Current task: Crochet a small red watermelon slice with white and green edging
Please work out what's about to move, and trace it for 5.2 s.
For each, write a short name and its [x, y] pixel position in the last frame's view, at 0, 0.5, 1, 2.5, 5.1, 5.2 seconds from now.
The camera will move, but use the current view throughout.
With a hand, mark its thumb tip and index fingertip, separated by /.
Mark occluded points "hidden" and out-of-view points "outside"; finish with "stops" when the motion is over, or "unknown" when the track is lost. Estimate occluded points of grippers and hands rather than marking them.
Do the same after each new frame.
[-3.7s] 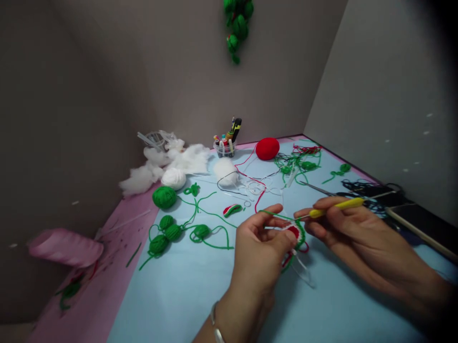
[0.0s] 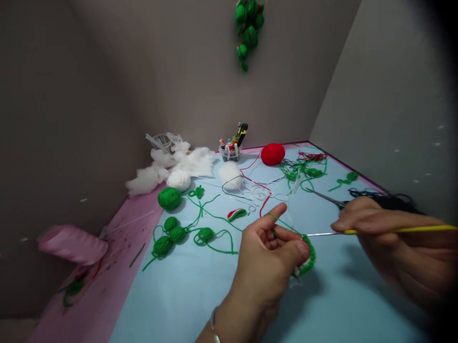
yellow-handled crochet hook: hidden [372, 218] [385, 222] [376, 229] [370, 287] [381, 286]
unfinished crochet watermelon slice: [303, 257] [296, 249] [298, 254] [292, 245] [318, 276] [322, 279]
left hand: [339, 250]/[284, 206] [299, 244]/[309, 240] [315, 248]/[298, 216] [306, 241]/[293, 218] [359, 265]/[278, 207] [364, 274]/[283, 210]

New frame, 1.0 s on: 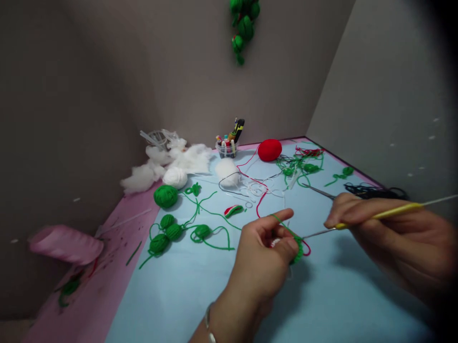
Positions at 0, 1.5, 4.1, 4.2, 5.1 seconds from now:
yellow-handled crochet hook: [378, 215] [369, 223] [362, 280] [373, 278] hidden
unfinished crochet watermelon slice: [293, 249] [287, 240] [312, 270] [316, 273] [310, 266]
left hand: [309, 243]/[293, 211] [300, 236]/[288, 214] [352, 259]/[274, 203] [356, 268]/[279, 206] [353, 271]/[281, 202]
right hand: [357, 219]/[346, 220] [347, 226]/[333, 224] [345, 263]/[328, 255] [349, 264]/[333, 256] unknown

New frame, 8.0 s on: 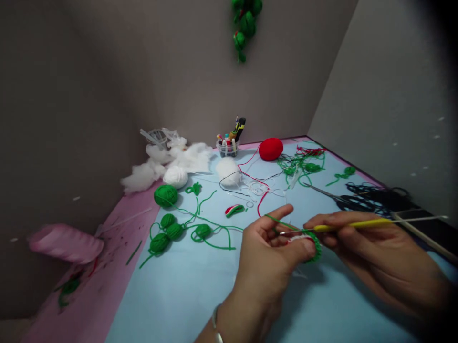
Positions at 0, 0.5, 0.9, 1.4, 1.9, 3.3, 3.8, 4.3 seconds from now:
yellow-handled crochet hook: [352, 225] [353, 221] [353, 217] [354, 214] [374, 212] [367, 282] [381, 212] [361, 231]
unfinished crochet watermelon slice: [306, 248] [324, 275] [309, 262] [306, 245] [298, 242] [307, 254] [302, 248] [317, 248]
left hand: [344, 250]/[291, 207] [369, 291]/[316, 219] [348, 274]/[303, 212] [346, 247]/[299, 211] [313, 238]/[298, 215] [344, 255]/[304, 215] [336, 249]/[296, 206] [349, 255]/[282, 210]

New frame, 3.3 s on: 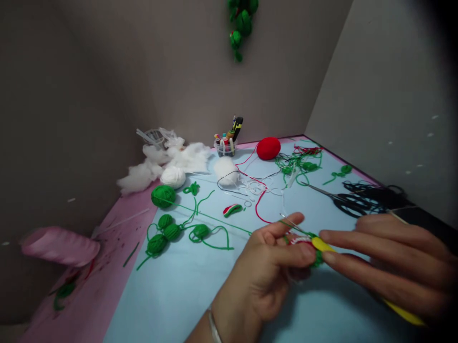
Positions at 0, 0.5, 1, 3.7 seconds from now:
yellow-handled crochet hook: [364, 280] [377, 210] [357, 229] [376, 219]
unfinished crochet watermelon slice: [305, 253] [299, 247] [314, 247] [295, 253]
left hand: [341, 254]/[301, 214] [333, 248]/[294, 205] [346, 253]/[280, 210] [340, 269]/[281, 210]
right hand: [346, 262]/[330, 251] [358, 214]/[348, 218] [334, 233]/[335, 226] [363, 223]/[351, 226]

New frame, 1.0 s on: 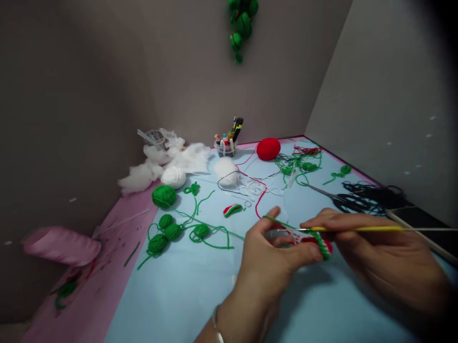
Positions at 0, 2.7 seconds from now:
yellow-handled crochet hook: [356, 229] [374, 219]
unfinished crochet watermelon slice: [313, 247] [295, 252]
left hand: [345, 253]/[280, 210] [338, 268]/[280, 210]
right hand: [333, 233]/[333, 226] [361, 223]/[350, 226]

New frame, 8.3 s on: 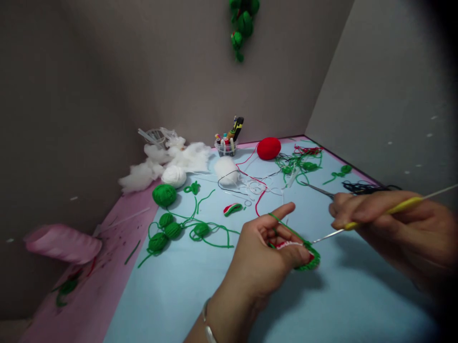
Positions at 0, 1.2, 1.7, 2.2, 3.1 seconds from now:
yellow-handled crochet hook: [383, 212] [350, 217] [381, 213] [363, 231] [337, 256]
unfinished crochet watermelon slice: [298, 253] [290, 242] [290, 232] [289, 236] [293, 244]
left hand: [345, 261]/[304, 216] [311, 233]/[290, 213] [295, 223]/[289, 219] [292, 229]/[297, 228] [301, 239]/[303, 245]
right hand: [374, 219]/[363, 219] [329, 220]/[319, 216] [354, 211]/[342, 208] unknown

